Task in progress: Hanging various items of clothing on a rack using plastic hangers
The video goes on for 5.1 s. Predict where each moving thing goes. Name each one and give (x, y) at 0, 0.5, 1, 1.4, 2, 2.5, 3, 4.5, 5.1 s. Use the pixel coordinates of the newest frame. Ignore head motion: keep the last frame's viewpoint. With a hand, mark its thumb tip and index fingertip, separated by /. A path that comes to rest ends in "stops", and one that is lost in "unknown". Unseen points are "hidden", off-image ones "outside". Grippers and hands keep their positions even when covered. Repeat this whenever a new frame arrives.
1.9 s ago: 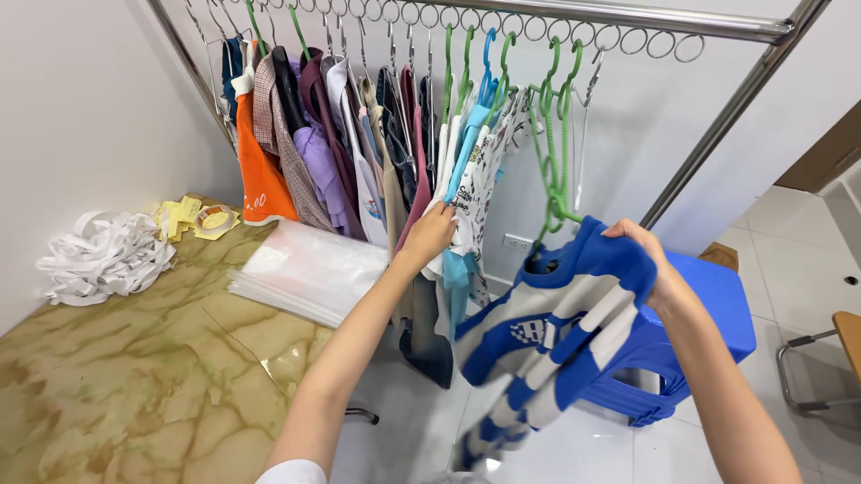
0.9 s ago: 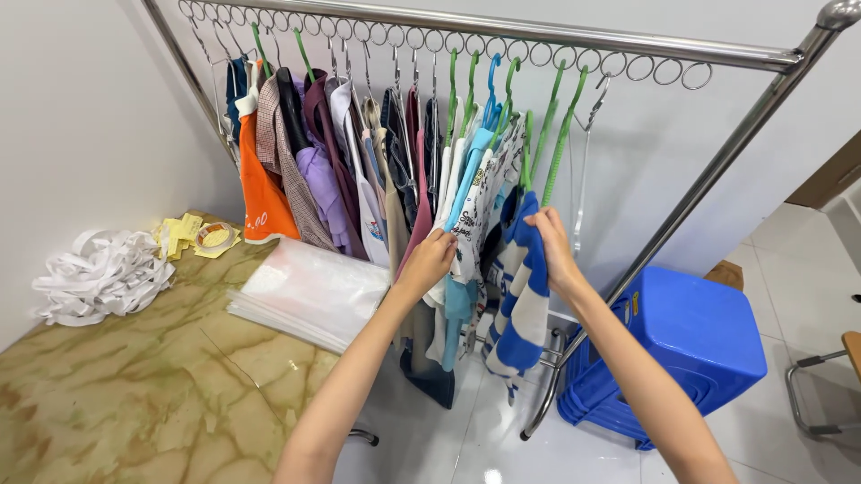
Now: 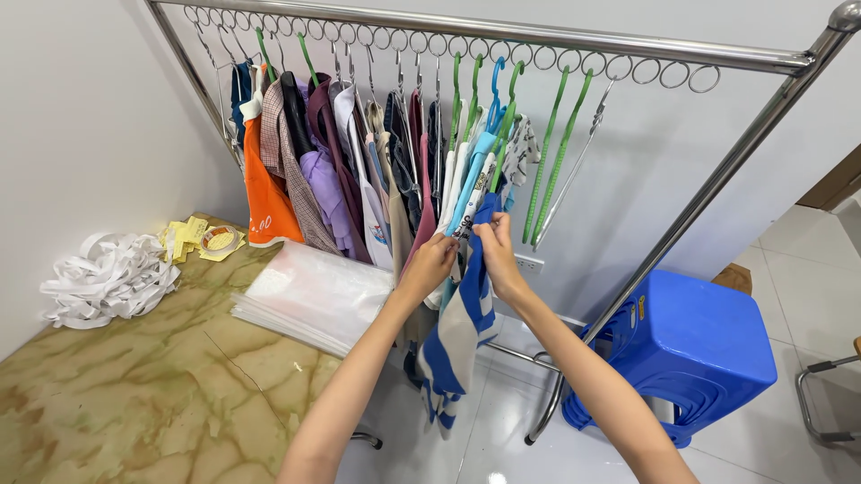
blue and white striped shirt on green hanger: (464, 312) (489, 277) (497, 259) (540, 277) stops
black t-shirt: hidden hidden hidden hidden outside outside outside (263, 326) (371, 360)
left hand: (454, 249)/(457, 246) (451, 248)/(455, 248) (450, 247)/(453, 246) (435, 237)/(440, 233) (169, 311)/(176, 297) outside outside (276, 335)/(275, 343) (314, 359)/(309, 348)
right hand: (476, 228)/(484, 223) (494, 199)/(503, 188) (503, 197)/(517, 184) (480, 240)/(507, 205) (327, 233)/(333, 219) (162, 326)/(169, 310) (83, 357)/(93, 343) (269, 314)/(272, 339) (386, 311)/(386, 329)

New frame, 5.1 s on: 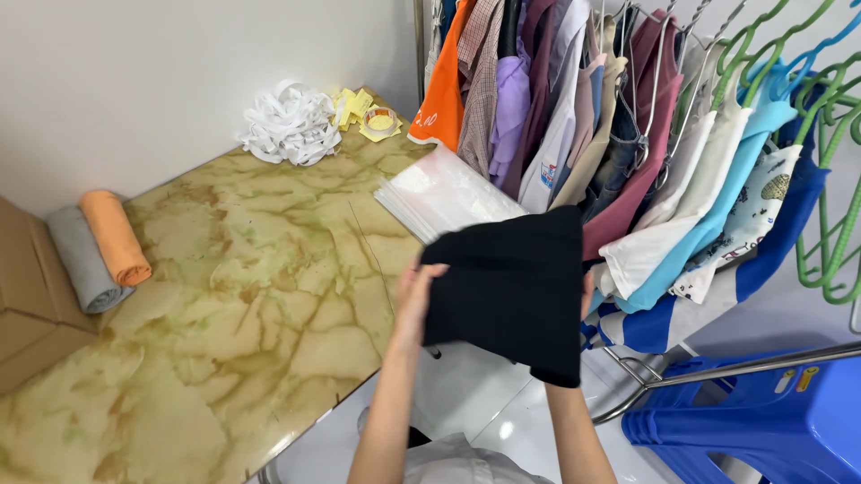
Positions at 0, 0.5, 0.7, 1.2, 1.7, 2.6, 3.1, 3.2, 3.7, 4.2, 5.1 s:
black t-shirt: (509, 289) (525, 337) (551, 356) (588, 360) (547, 318) (557, 334) (538, 314) (538, 315) (561, 327) (595, 385) (577, 365)
left hand: (450, 263)/(442, 250) (384, 279)/(358, 278) (471, 298)/(462, 293) (617, 360)/(564, 302) (528, 276)/(543, 285) (531, 293)/(542, 303) (532, 310)/(516, 296) (531, 309)/(522, 299) (556, 324)/(550, 310) (620, 363)/(624, 303) (640, 314)/(640, 323)
right hand: (544, 249)/(536, 267) (600, 285)/(589, 294) (622, 284)/(609, 288) (616, 292)/(597, 289) (544, 336)/(545, 309) (576, 324)/(609, 284) (556, 332)/(561, 330) (567, 325)/(566, 318) (588, 323)/(596, 308) (640, 331)/(615, 320) (622, 322)/(628, 313)

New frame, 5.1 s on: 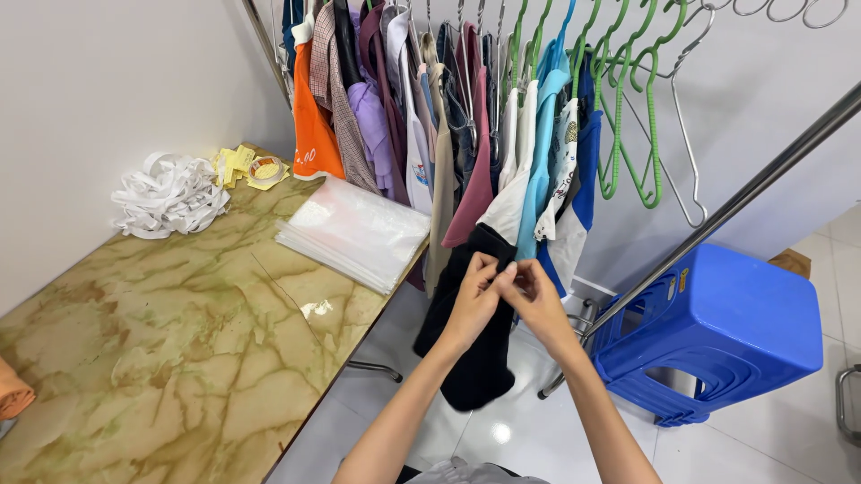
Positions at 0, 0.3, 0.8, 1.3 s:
black t-shirt: (474, 329) (484, 315) (508, 315) (486, 316)
left hand: (510, 268)/(517, 276) (498, 263)/(496, 291) (424, 235)/(423, 258) (462, 229)/(467, 236)
right hand: (501, 280)/(507, 272) (501, 282)/(510, 284) (594, 246)/(598, 244) (619, 213)/(622, 194)

